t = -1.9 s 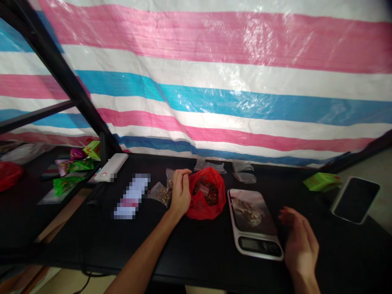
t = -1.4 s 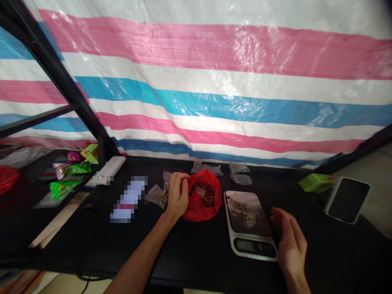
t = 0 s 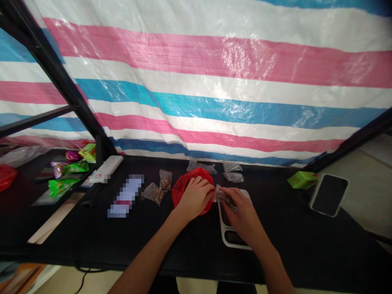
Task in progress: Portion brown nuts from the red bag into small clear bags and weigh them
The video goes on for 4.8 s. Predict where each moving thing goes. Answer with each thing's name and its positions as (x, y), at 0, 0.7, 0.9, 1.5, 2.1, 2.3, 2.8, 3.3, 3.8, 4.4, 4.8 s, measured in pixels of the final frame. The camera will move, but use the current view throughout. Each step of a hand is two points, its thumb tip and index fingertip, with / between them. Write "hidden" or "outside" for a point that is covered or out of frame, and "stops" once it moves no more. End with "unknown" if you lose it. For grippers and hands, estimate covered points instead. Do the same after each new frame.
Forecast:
small clear bag of nuts: (224, 197) (202, 186) (204, 187) (210, 188) (242, 205) (240, 208) (240, 208) (240, 208) (227, 190) (191, 189) (191, 189)
left hand: (214, 193)/(215, 192) (187, 192)/(192, 186) (187, 194)/(192, 185) (189, 191)/(192, 185) (187, 190)/(190, 183) (185, 189)/(189, 182) (185, 187)/(188, 182) (185, 188)/(189, 182) (187, 189)/(190, 185) (185, 190)/(191, 178) (189, 190)/(190, 179)
right hand: (224, 201)/(218, 190) (203, 188)/(197, 180) (205, 189)/(200, 180) (207, 190)/(203, 180) (237, 207)/(235, 194) (250, 204)/(254, 188) (272, 207)/(275, 200) (265, 207)/(266, 199) (222, 192)/(220, 176) (196, 186)/(195, 175) (199, 185)/(196, 172)

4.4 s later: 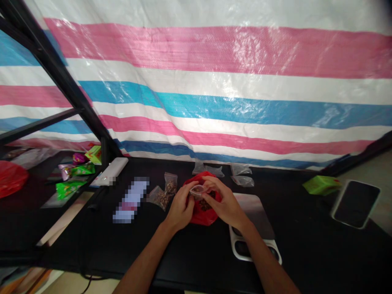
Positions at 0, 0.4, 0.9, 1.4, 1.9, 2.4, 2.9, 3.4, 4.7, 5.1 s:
small clear bag of nuts: (198, 194) (198, 194) (198, 195) (197, 195) (199, 195) (201, 193) (183, 185) (158, 190) stops
left hand: (192, 195)/(199, 183) (196, 195)/(197, 183) (195, 191)/(197, 189) (196, 191)/(199, 189) (197, 191)/(199, 191) (197, 191)/(198, 192) (178, 182)/(177, 182) (160, 178)/(152, 172) (192, 197)/(194, 181) (188, 189)/(193, 176)
right hand: (204, 193)/(203, 180) (207, 190)/(203, 176) (207, 192)/(204, 177) (205, 192)/(203, 179) (204, 192)/(200, 182) (204, 191)/(202, 182) (205, 194)/(201, 189) (197, 207)/(192, 206) (210, 196)/(202, 190) (206, 198)/(199, 191)

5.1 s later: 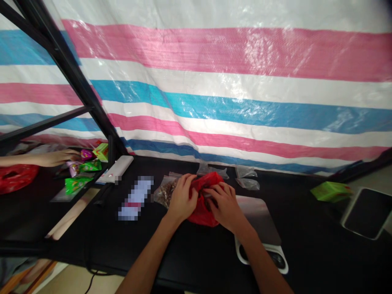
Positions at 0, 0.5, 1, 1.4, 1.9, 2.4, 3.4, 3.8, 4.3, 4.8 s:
small clear zip bag: (204, 169) (206, 170) (203, 169) (199, 169) (195, 169) (203, 187) (192, 199) (194, 205) (189, 186) (186, 185)
left hand: (193, 190)/(198, 177) (199, 174)/(211, 169) (195, 176)/(203, 171) (198, 177)/(199, 177) (193, 176)/(196, 176) (200, 190)/(205, 190) (197, 196)/(189, 184) (194, 208)/(196, 191) (191, 189)/(192, 177) (192, 193)/(192, 178)

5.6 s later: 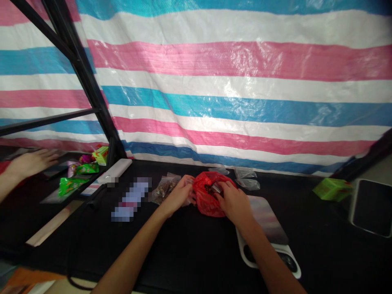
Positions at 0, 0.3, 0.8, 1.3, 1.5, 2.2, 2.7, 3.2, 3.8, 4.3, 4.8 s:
small clear zip bag: (189, 189) (194, 194) (188, 185) (193, 185) (198, 190) (196, 192) (189, 186) (184, 180) (184, 182) (187, 185) (188, 183)
small clear scoop cup: (216, 188) (216, 189) (217, 190) (215, 191) (214, 191) (211, 192) (216, 193) (215, 192) (205, 195) (209, 197) (207, 193)
left hand: (194, 188)/(197, 182) (192, 210)/(204, 190) (194, 193)/(198, 178) (200, 186)/(202, 176) (202, 190)/(207, 181) (200, 194)/(207, 188) (192, 187)/(194, 177) (186, 180)/(187, 173) (193, 186)/(192, 179) (196, 188)/(197, 183) (196, 185)/(198, 180)
right hand: (217, 191)/(217, 184) (217, 193)/(217, 184) (216, 193)/(216, 185) (204, 199)/(200, 191) (201, 203)/(196, 195) (212, 197)/(209, 188) (217, 196)/(212, 187) (219, 196)/(214, 188) (209, 201)/(205, 193) stops

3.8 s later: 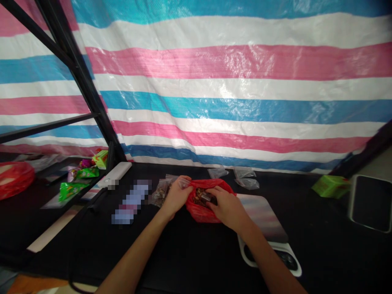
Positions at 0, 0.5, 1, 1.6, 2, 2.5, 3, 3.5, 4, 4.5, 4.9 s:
small clear zip bag: (184, 184) (187, 187) (188, 184) (173, 175) (192, 181) (198, 187) (200, 191) (200, 189) stops
small clear scoop cup: (205, 196) (209, 198) (208, 194) (205, 193) (209, 191) (208, 187) (209, 190) (211, 186) (215, 180) (210, 186) (211, 182)
left hand: (193, 188)/(192, 180) (196, 189)/(197, 185) (196, 186)/(197, 181) (179, 172)/(173, 164) (195, 183)/(192, 169) (200, 191)/(199, 179) (207, 197)/(203, 184) (205, 196)/(203, 177) (199, 198)/(200, 173) (186, 188)/(191, 181) (207, 192)/(208, 184)
right hand: (209, 202)/(205, 194) (207, 199)/(205, 190) (208, 199)/(206, 192) (207, 198)/(207, 193) (211, 196)/(210, 188) (209, 193)/(204, 183) (209, 193)/(203, 187) (208, 190)/(204, 182) (221, 180)/(217, 172) (216, 183)/(211, 176) (217, 181)/(213, 175)

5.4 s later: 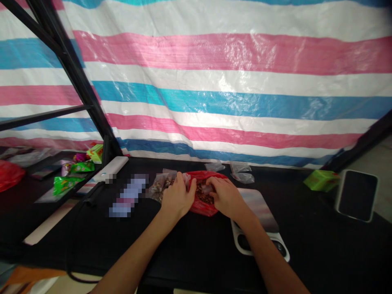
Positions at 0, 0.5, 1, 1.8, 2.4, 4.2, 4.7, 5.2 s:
small clear zip bag: (186, 180) (180, 176) (179, 176) (182, 173) (196, 185) (182, 182) (187, 182) (195, 188)
small clear scoop cup: (208, 189) (205, 190) (204, 191) (205, 184) (205, 185) (203, 190) (205, 179) (202, 189)
left hand: (193, 182)/(186, 182) (191, 183)/(189, 175) (188, 185)/(188, 183) (187, 182)/(186, 171) (197, 188)/(199, 183) (190, 187)/(188, 182) (192, 180)/(192, 179) (198, 190)/(198, 184)
right hand: (215, 194)/(207, 188) (209, 195)/(203, 188) (209, 196)/(202, 188) (208, 192)/(204, 183) (203, 191)/(195, 180) (206, 196)/(201, 187) (207, 186)/(204, 176) (200, 192)/(192, 181)

